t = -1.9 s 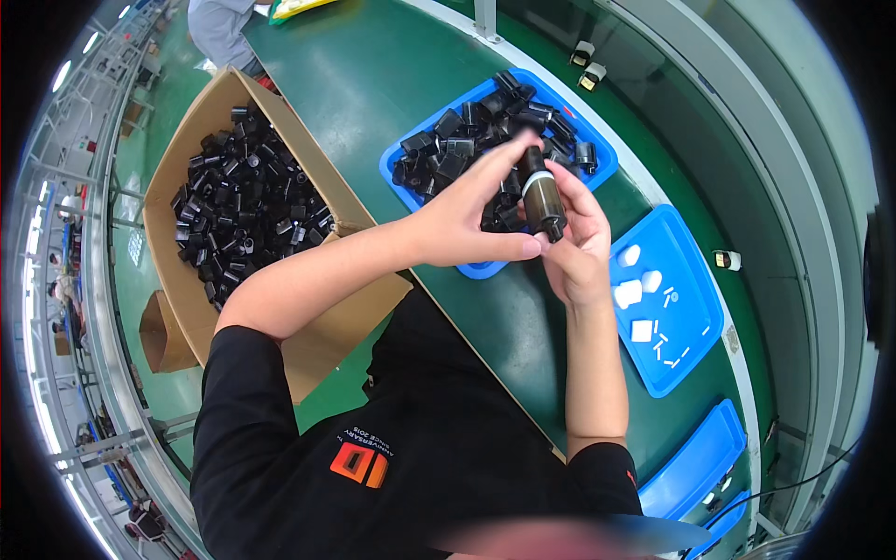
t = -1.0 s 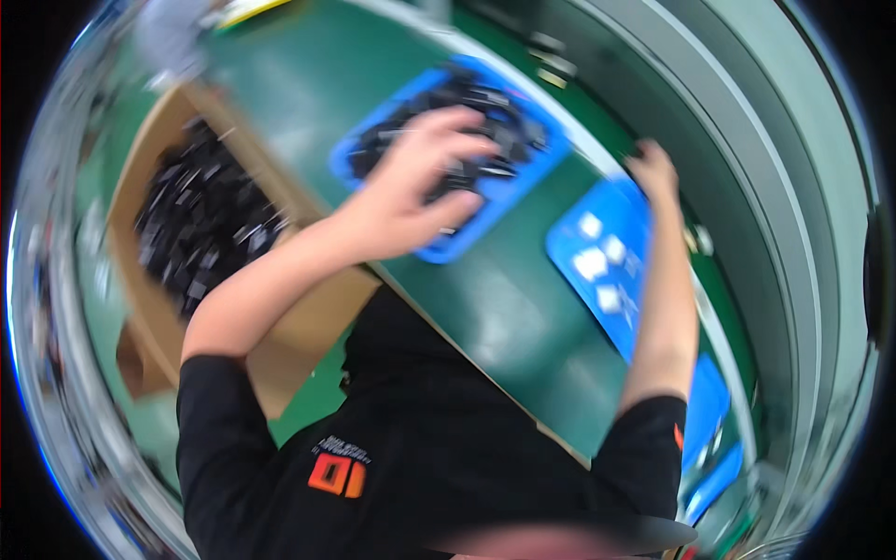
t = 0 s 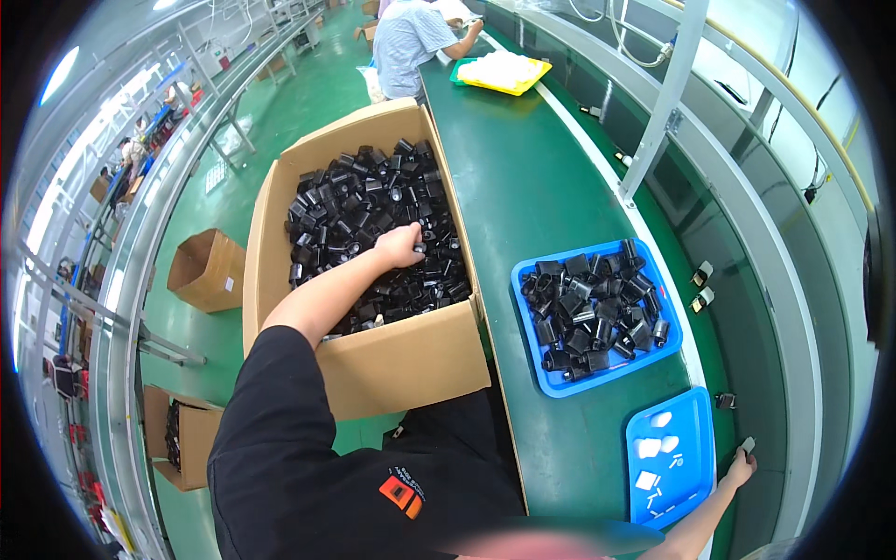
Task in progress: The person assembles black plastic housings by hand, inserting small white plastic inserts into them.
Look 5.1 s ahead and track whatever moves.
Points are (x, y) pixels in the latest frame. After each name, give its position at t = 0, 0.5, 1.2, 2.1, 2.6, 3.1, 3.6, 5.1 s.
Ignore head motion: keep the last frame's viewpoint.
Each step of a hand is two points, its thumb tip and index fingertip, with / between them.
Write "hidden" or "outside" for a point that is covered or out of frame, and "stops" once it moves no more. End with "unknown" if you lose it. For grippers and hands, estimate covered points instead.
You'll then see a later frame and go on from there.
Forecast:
black plastic housing: (419, 246) (542, 276) (625, 357) (619, 353) (627, 363) (633, 390) (634, 391) (631, 354)
white insert with battery: (748, 447) (770, 447) (664, 362) (640, 369) (640, 369) hidden hidden hidden
left hand: (419, 257)/(414, 240) (554, 301)/(546, 281) (594, 369)/(628, 343) (599, 369)/(637, 341) (622, 379)/(654, 351) (626, 406)/(658, 368) (627, 408)/(659, 370) (612, 380)/(654, 319)
right hand: (743, 447)/(749, 453) (764, 459)/(774, 439) (664, 379)/(682, 348) (624, 372)/(636, 357) (632, 371)/(640, 346) (648, 368)/(625, 346) (645, 380)/(624, 356) (608, 375)/(633, 320)

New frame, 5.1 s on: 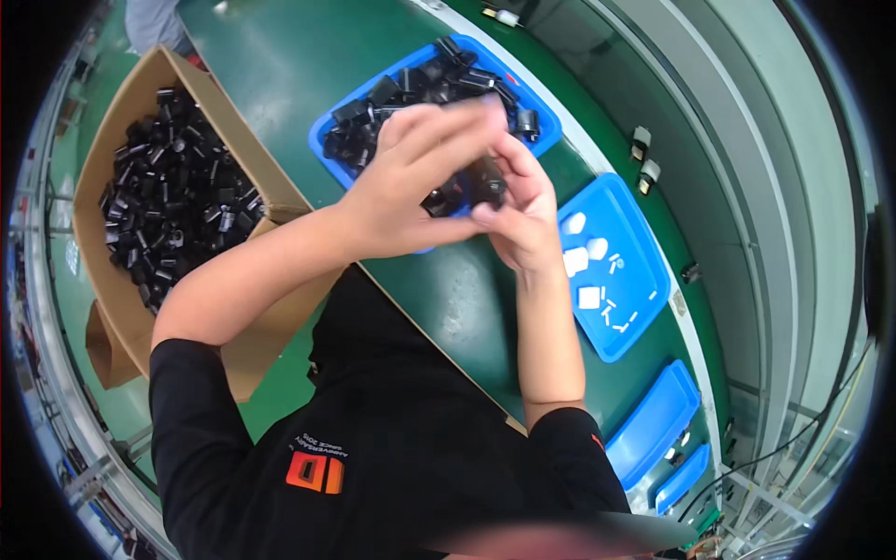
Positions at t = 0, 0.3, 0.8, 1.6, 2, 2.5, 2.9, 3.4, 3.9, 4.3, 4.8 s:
black plastic housing: (483, 185) (471, 171) (444, 174) (495, 183) (688, 194) (695, 238) (697, 274) (698, 317) stops
white insert with battery: (640, 143) (640, 143) (640, 143) (640, 143) (640, 143) (640, 143) (682, 187) (590, 211) (603, 212) stops
white insert with battery: (648, 176) (648, 176) (648, 176) (648, 176) hidden hidden hidden hidden (646, 231) (675, 222) (573, 200)
black plastic housing: hidden hidden hidden hidden hidden hidden hidden hidden (257, 183) (209, 152) (373, 115)
left hand: (481, 220)/(499, 123) (497, 222)/(480, 101) (501, 219)/(491, 106) (503, 223)/(505, 114) (473, 208)/(459, 83) (460, 182)/(464, 86) (193, 162)/(194, 128) (237, 199)/(241, 181) (267, 197)/(257, 180) (220, 159)/(208, 143) (413, 134)/(405, 105)
right hand: (471, 217)/(478, 132) (504, 202)/(483, 131) (518, 203)/(488, 139) (496, 216)/(496, 144) (646, 205)/(665, 178) (683, 192)/(693, 200) (671, 186)/(680, 195) (612, 208)/(622, 192) (644, 227)/(657, 215) (693, 226)/(681, 199) (582, 206)/(583, 163)

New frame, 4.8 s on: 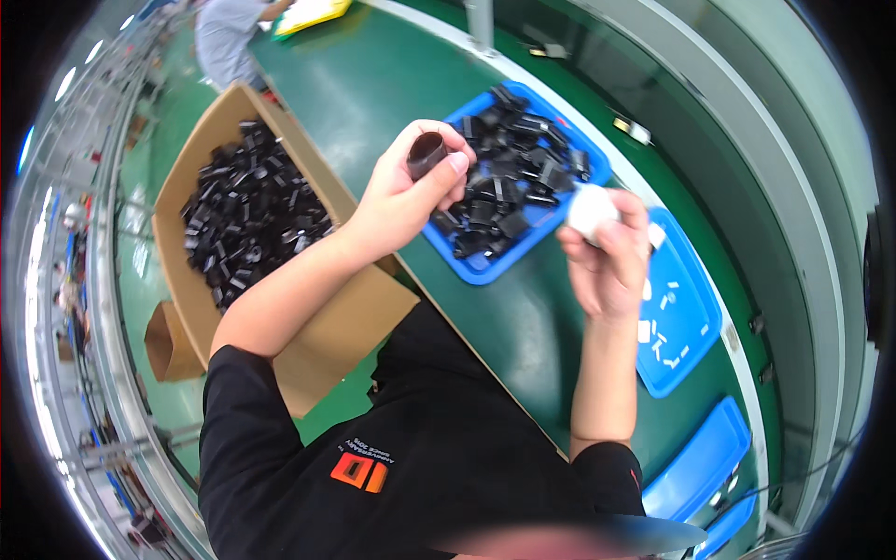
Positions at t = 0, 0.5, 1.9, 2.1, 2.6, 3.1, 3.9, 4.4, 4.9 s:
white insert with battery: (594, 214) (566, 217) (549, 213) (558, 209) hidden hidden hidden (508, 189) (493, 192)
black plastic housing: (427, 154) (504, 201) (507, 204) (522, 201) (529, 248) (527, 250) (508, 220) (528, 196) (495, 200)
left hand: (460, 169)/(453, 145) (505, 222)/(525, 180) (517, 224)/(531, 186) (519, 239)/(532, 176) (533, 268)/(555, 218) (533, 272)/(556, 227) (532, 260)/(546, 198) (521, 227)/(521, 158) (519, 252)/(512, 184)
right hand: (611, 224)/(610, 185) (549, 230)/(558, 205) (535, 218)/(537, 196) (560, 214)/(557, 190) (564, 224)/(525, 210) (580, 228)/(539, 227) (573, 224)/(557, 184) (563, 217)/(526, 175) (522, 218)/(508, 182)

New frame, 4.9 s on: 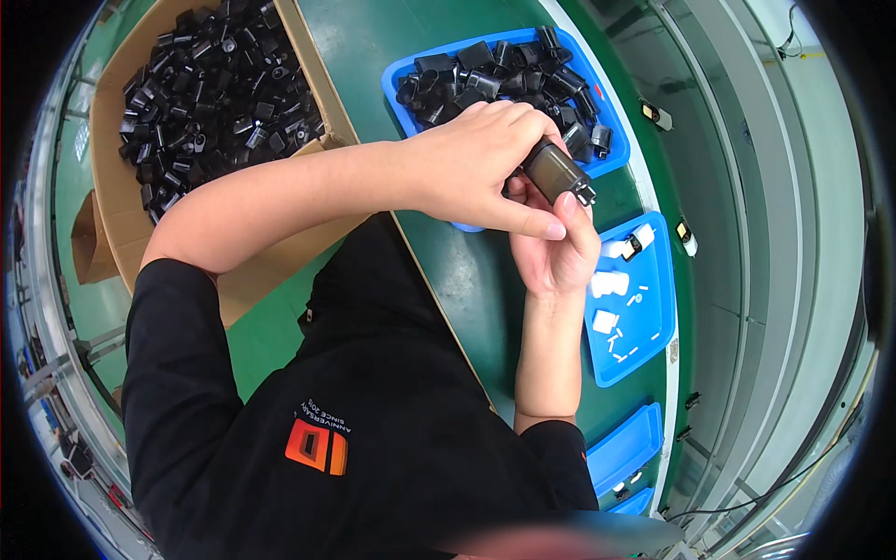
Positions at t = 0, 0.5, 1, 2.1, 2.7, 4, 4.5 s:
black plastic housing: (560, 176) (681, 228) hidden (705, 388) stops
white insert with battery: (686, 238) (686, 238) (686, 238) (707, 238) (699, 232) (744, 293) (670, 253)
black plastic housing: hidden hidden hidden (317, 95) (278, 50) (625, 267) (611, 211)
left hand: (542, 229)/(555, 148) (526, 187)/(572, 114) outside (318, 107)/(317, 87) (301, 69)/(281, 20) (614, 274)/(637, 266) (590, 231)/(635, 209)
right hand: (565, 198)/(551, 144) (662, 234)/(687, 210) (706, 267)/(709, 276) (726, 242)/(720, 222) (714, 256)/(719, 233) (745, 306)/(760, 302) (677, 278)/(710, 264)

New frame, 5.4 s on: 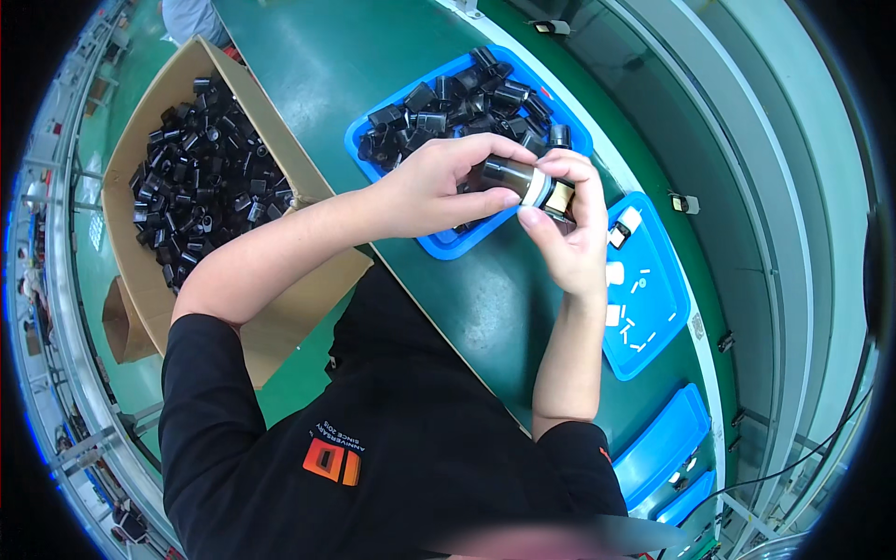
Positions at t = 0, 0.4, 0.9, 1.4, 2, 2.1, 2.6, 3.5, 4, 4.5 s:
white insert with battery: (550, 193) hidden hidden hidden (510, 161) (507, 161) (509, 159) hidden hidden hidden
black plastic housing: (507, 178) (524, 208) (529, 230) (518, 191) (539, 175) (536, 176) (537, 181) (501, 187) (681, 242) (702, 267)
white insert with battery: (685, 203) (685, 203) (685, 203) (685, 203) (685, 203) (685, 203) (685, 203) (685, 203) (685, 203) (717, 285)
left hand: (508, 208)/(532, 160) (521, 235)/(560, 172) (534, 256)/(570, 194) (521, 224)/(556, 156) (529, 223)/(531, 143) (525, 214)/(528, 145) (521, 214)/(519, 131) (499, 217)/(514, 144) (233, 106)/(239, 94) (250, 165)/(252, 138)
right hand: (528, 205)/(543, 173) (548, 203)/(528, 166) (549, 202)/(514, 180) (569, 204)/(555, 156) (577, 200)/(528, 145) (578, 201)/(527, 147) (571, 211)/(523, 150) (493, 232)/(514, 155) (686, 237)/(697, 219) (725, 270)/(727, 280)

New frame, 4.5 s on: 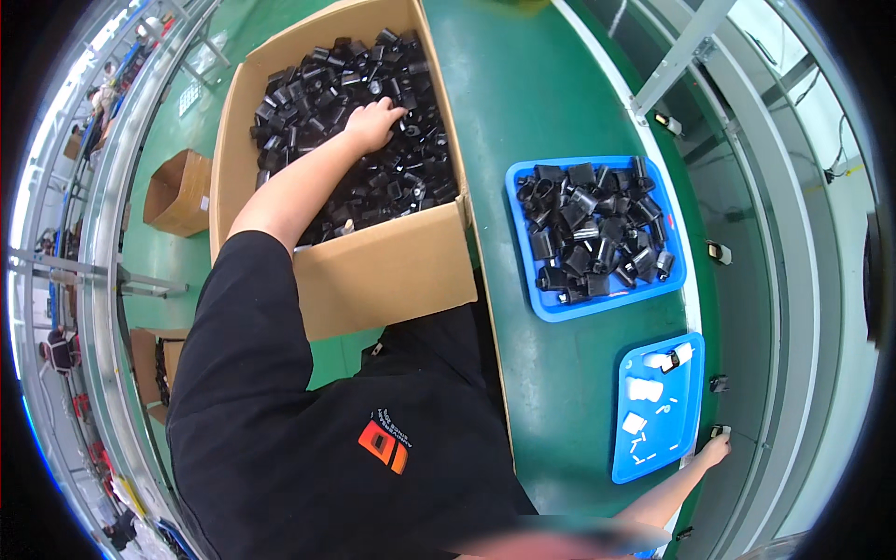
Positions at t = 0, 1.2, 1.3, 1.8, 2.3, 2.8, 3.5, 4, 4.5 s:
white insert with battery: (721, 433) (642, 314) (640, 315) (640, 310) (636, 312) hidden hidden (620, 267) hidden
black plastic housing: hidden (627, 281) (623, 284) (616, 278) (616, 286) (616, 321) (625, 305) (625, 309) (727, 381)
left hand: (389, 134)/(403, 112) (616, 296)/(651, 269) (615, 297)/(650, 271) (606, 297)/(641, 269) (600, 301)/(637, 277) (608, 341)/(657, 312) (614, 326)/(660, 296) (608, 345)/(645, 258) (547, 202)/(578, 127)
right hand: (725, 427)/(723, 437) (640, 325)/(661, 305) (639, 325)/(659, 307) (634, 314)/(650, 299) (623, 311)/(638, 297) (632, 325)/(635, 298) (636, 331)/(649, 289) (610, 336)/(632, 278) (711, 380)/(730, 376)

